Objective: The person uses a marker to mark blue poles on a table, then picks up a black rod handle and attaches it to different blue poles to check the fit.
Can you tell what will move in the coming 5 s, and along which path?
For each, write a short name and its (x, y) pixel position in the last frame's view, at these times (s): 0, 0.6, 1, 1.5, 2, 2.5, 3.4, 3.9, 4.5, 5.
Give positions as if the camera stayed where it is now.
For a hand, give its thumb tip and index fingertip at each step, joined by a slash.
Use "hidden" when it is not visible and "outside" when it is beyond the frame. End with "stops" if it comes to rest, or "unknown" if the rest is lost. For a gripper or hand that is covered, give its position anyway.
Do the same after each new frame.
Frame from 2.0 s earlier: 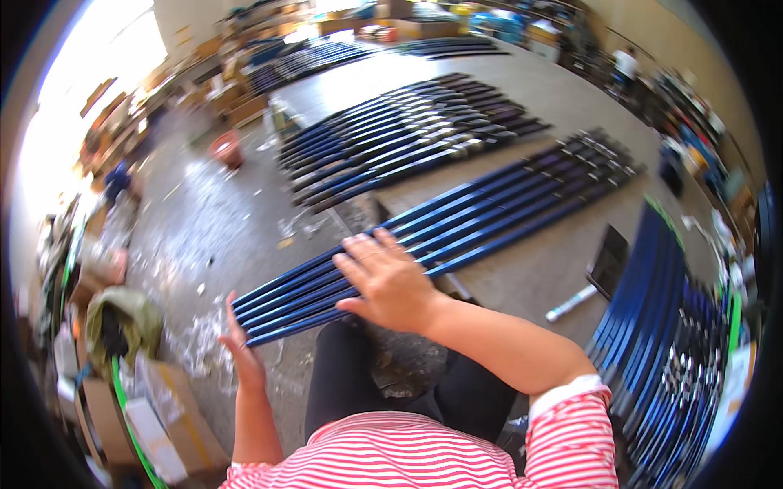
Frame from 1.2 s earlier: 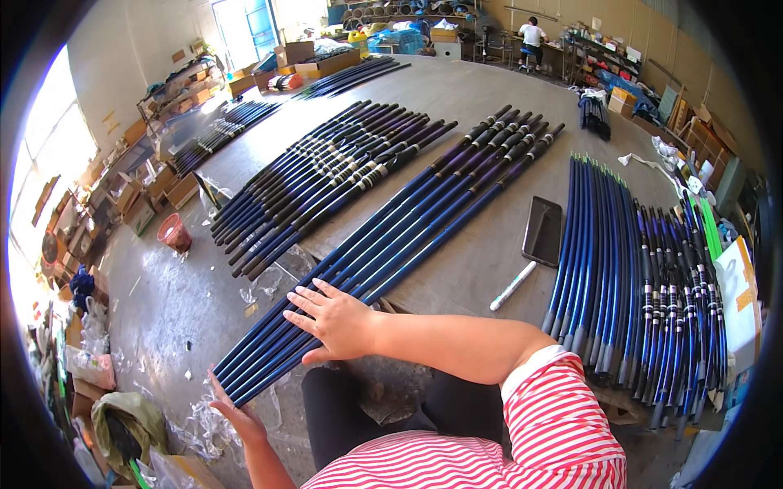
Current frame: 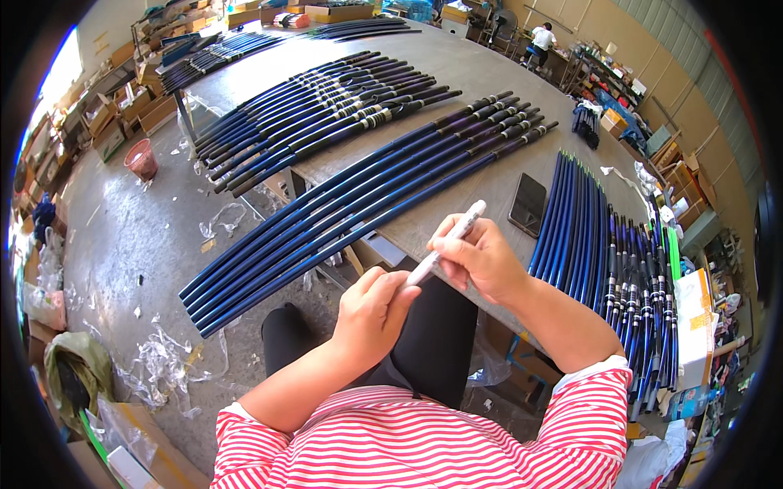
white marker pen: (448, 243) (499, 156) (420, 121) (427, 147) (425, 149) (432, 143) (428, 145) (425, 142) (422, 142) (452, 127)
white marker cap: (412, 280) (405, 306) (330, 338) hidden hidden hidden (296, 331) stops
left hand: (410, 288)/(408, 278) (394, 303)/(394, 331) (328, 340)/(324, 346) (296, 329)/(292, 338) stops
right hand: (438, 241)/(436, 248) (497, 131)/(480, 152) (404, 116)/(407, 114) (411, 134)/(413, 139) (408, 137)/(412, 141) (415, 127)/(416, 136) (414, 128)/(419, 139) (413, 129)/(419, 142) (411, 131)/(417, 143) (429, 105)/(435, 125)

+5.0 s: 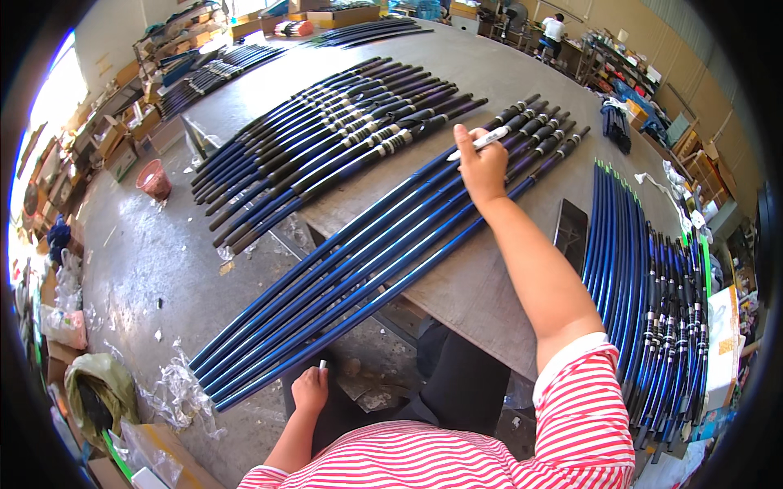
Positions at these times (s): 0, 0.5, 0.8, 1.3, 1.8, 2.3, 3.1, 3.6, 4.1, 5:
white marker pen: (480, 143) (494, 186) (479, 187) (473, 196) (472, 199) (472, 199) (475, 193) (472, 196) (473, 196) (481, 193)
white marker cap: (323, 366) (322, 367) (360, 381) (432, 247) (433, 248) (434, 248) (434, 249) hidden hidden (433, 250)
left hand: (325, 370)/(318, 377) (323, 371)/(318, 379) (360, 386)/(352, 389) (428, 258)/(412, 255) stops
right hand: (457, 128)/(464, 150) (476, 176)/(475, 172) (462, 182)/(462, 179) (459, 191)/(460, 191) (457, 194)/(459, 193) (457, 194)/(459, 193) (458, 179)/(462, 190) (455, 187)/(461, 192) (456, 187)/(462, 192) (466, 180)/(475, 198)

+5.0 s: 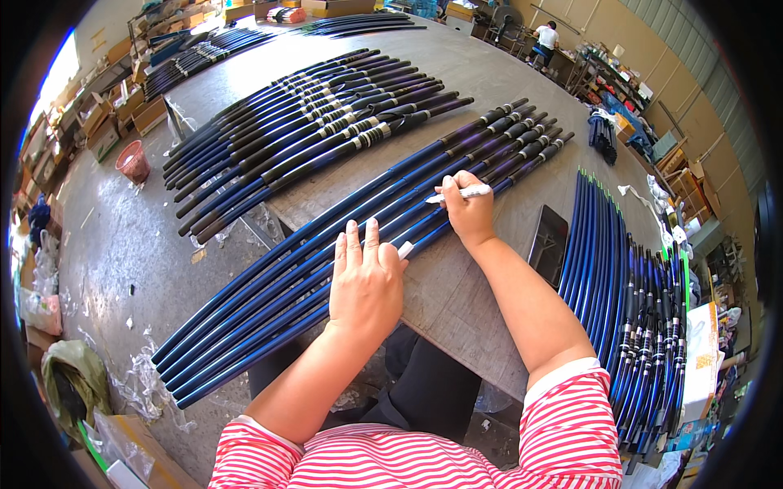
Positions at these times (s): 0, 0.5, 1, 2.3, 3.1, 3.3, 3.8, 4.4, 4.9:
white marker pen: (460, 193) (461, 194) (470, 192) (471, 193) (469, 191) (476, 223) (474, 225) (469, 228) (468, 228)
right hand: (445, 178)/(453, 198) (447, 178)/(455, 197) (459, 172)/(463, 195) (460, 172)/(463, 194) (451, 177)/(461, 180) (458, 210)/(468, 207) (463, 218)/(467, 214) (457, 220)/(463, 218) (456, 221)/(462, 218)

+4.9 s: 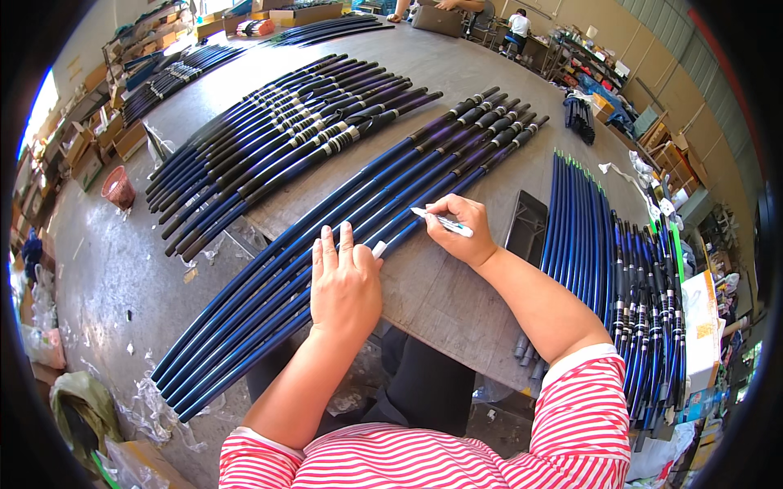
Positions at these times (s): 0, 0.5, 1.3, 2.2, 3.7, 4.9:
white marker pen: (443, 221) (451, 215) (444, 224) (454, 210) (461, 216) (448, 188)
white marker cap: (378, 248) (379, 249) (379, 250) (379, 249) (421, 274) (418, 271)
right hand: (430, 215)/(436, 212) (437, 208)/(439, 202) (431, 220)/(433, 212) (437, 205)/(439, 203) (440, 211)/(450, 218) (420, 178)/(432, 191)

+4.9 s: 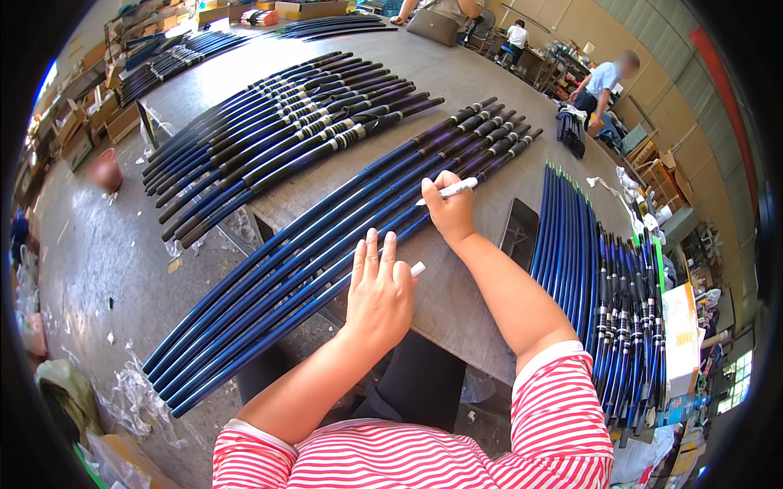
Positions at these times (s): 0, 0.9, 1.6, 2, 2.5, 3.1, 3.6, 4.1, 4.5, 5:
white marker pen: (448, 191) (440, 193) (440, 195) (439, 191) (438, 194) (433, 229) (419, 371) (399, 391) (395, 390) (527, 190)
white marker cap: (417, 269) (414, 269) (414, 268) (413, 268) (397, 252) (364, 320) (349, 377) (363, 404) (369, 397) (520, 182)
right hand: (422, 180)/(432, 193) (419, 183)/(433, 198) (420, 183)/(433, 199) (413, 175)/(426, 189) (411, 178)/(424, 190) (436, 217)/(428, 217) (430, 371)/(423, 361) (425, 391)/(416, 377) (403, 393)/(403, 381) (527, 191)/(526, 188)

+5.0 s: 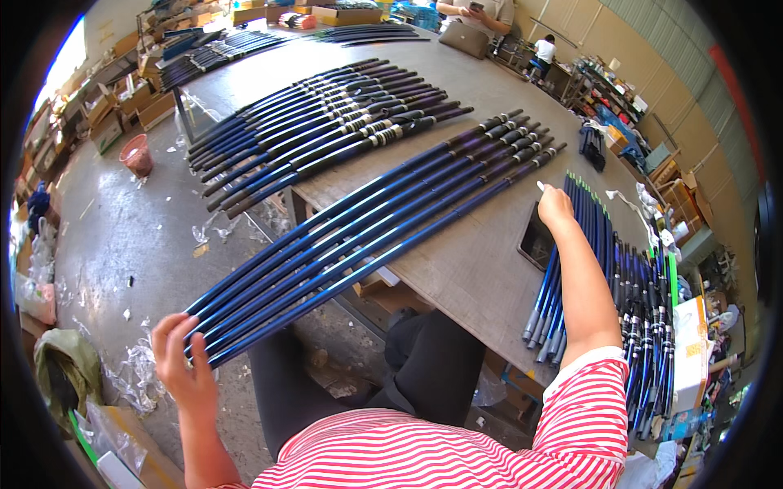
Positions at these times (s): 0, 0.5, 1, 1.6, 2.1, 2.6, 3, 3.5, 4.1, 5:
white marker pen: (546, 193) (554, 208) stops
white marker cap: (540, 185) (552, 197) stops
blue telescopic rod with black handle: (373, 186) (359, 178) (389, 210) (433, 202) (511, 239) (440, 153) (402, 214) (369, 289) (250, 323) (216, 362)
left hand: (201, 334)/(195, 321) (184, 306)/(179, 298) (230, 403)/(218, 399) (289, 437)/(284, 444) (286, 433)/(287, 452) (263, 367)/(332, 389) (275, 390)/(295, 418) (220, 418)/(230, 433) (132, 420)/(144, 345) (208, 375)/(207, 355)
right hand: (546, 194)/(545, 192) (439, 145)/(437, 151) (476, 141)/(465, 142) (540, 88)/(520, 98) (693, 138)/(681, 155) (328, 411)/(304, 379) (333, 400)/(306, 353) (435, 283)/(405, 247) (364, 300)/(334, 313) (359, 367)/(347, 351)

